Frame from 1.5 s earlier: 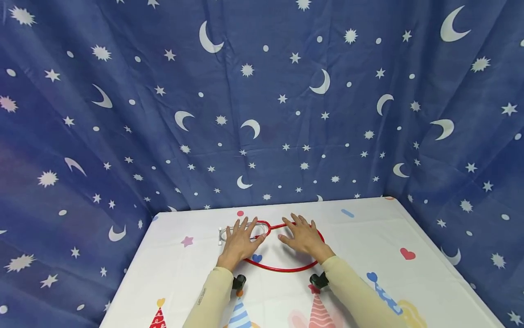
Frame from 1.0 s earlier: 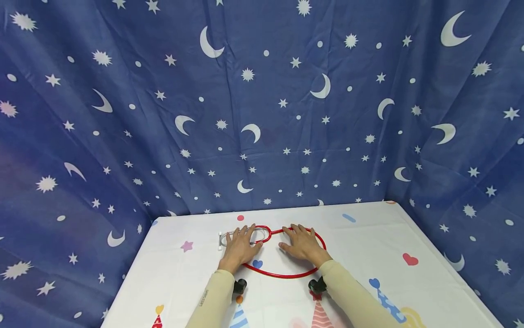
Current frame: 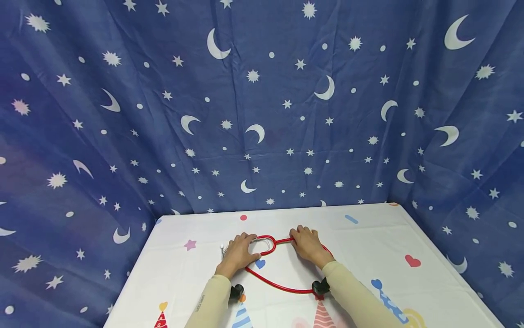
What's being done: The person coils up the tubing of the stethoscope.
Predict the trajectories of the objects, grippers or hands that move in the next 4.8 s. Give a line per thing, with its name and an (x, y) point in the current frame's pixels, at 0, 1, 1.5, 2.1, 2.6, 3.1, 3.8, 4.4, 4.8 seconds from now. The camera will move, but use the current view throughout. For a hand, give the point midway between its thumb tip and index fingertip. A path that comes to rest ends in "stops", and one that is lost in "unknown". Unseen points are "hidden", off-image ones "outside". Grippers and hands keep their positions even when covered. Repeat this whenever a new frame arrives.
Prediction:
red stethoscope: (276, 242) (281, 227) (284, 228) (284, 231) (279, 229) (277, 234) (289, 243) (298, 250) (299, 253)
left hand: (258, 247) (259, 239) (262, 241) (260, 242) (253, 244) (251, 244) (260, 251) (270, 258) (274, 259)
right hand: (291, 240) (297, 225) (301, 226) (306, 230) (316, 235) (317, 230) (312, 218) (298, 216) (291, 218)

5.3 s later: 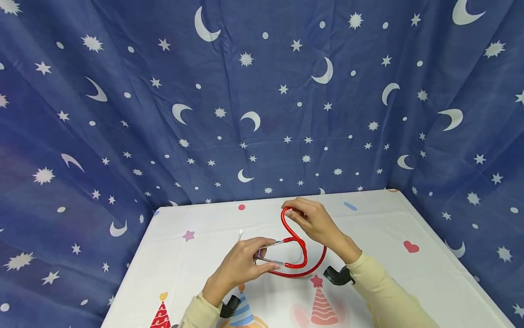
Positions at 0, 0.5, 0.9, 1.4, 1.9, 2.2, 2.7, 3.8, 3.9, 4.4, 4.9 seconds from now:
red stethoscope: (302, 246) (303, 246) (296, 238) (287, 230) (273, 227) (268, 227) (265, 228) (263, 226) (266, 229) (278, 236) (283, 235)
left hand: (277, 255) (279, 254) (273, 246) (266, 239) (257, 230) (252, 227) (249, 227) (243, 228) (247, 230) (257, 237) (265, 241)
right hand: (283, 212) (278, 225) (279, 232) (279, 241) (279, 248) (279, 251) (284, 250) (295, 244) (295, 241) (290, 232) (287, 224)

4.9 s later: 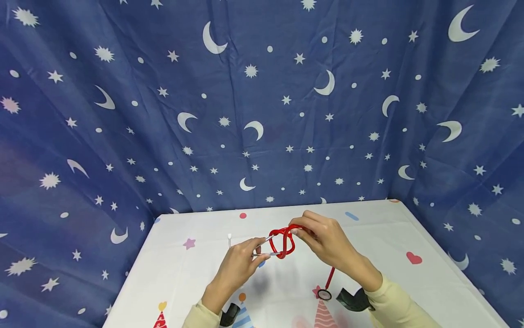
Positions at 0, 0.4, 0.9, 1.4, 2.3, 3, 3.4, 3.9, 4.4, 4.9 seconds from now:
red stethoscope: (285, 242) (285, 244) (290, 249) (291, 253) (288, 250) (279, 243) (277, 242) (272, 241) (265, 237) (259, 235)
left hand: (267, 249) (270, 252) (277, 258) (279, 262) (277, 258) (269, 250) (268, 248) (263, 245) (256, 242) (250, 239)
right hand: (290, 231) (287, 226) (287, 219) (286, 223) (284, 240) (281, 255) (284, 262) (283, 265) (284, 272) (285, 278)

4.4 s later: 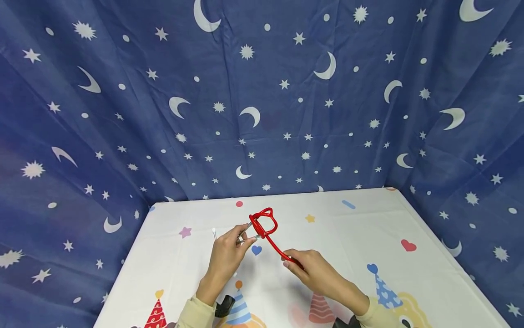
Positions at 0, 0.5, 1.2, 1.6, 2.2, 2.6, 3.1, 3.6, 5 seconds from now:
red stethoscope: (262, 229) (255, 226) (269, 234) (278, 240) (284, 246) (288, 253) (289, 256) (289, 254) (259, 226)
left hand: (253, 233) (246, 230) (259, 237) (267, 243) (272, 251) (276, 258) (278, 261) (278, 261) (250, 235)
right hand: (281, 263) (282, 269) (291, 256) (290, 241) (285, 231) (286, 232) (289, 236) (289, 237) (280, 248)

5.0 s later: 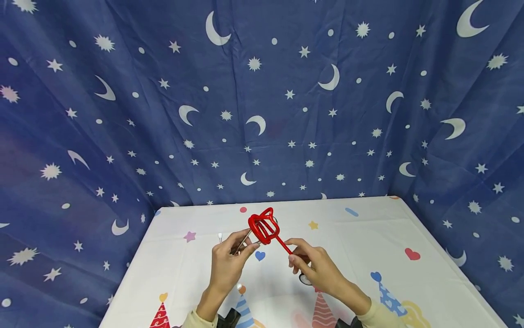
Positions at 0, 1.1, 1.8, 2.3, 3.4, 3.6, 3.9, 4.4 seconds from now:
red stethoscope: (264, 230) (270, 236) (273, 237) (277, 242) (282, 243) stops
left hand: (255, 238) (260, 243) (264, 246) (266, 248) (274, 252) stops
right hand: (285, 252) (278, 276) (289, 267) (289, 263) (293, 247) (291, 250) (291, 247) (295, 239)

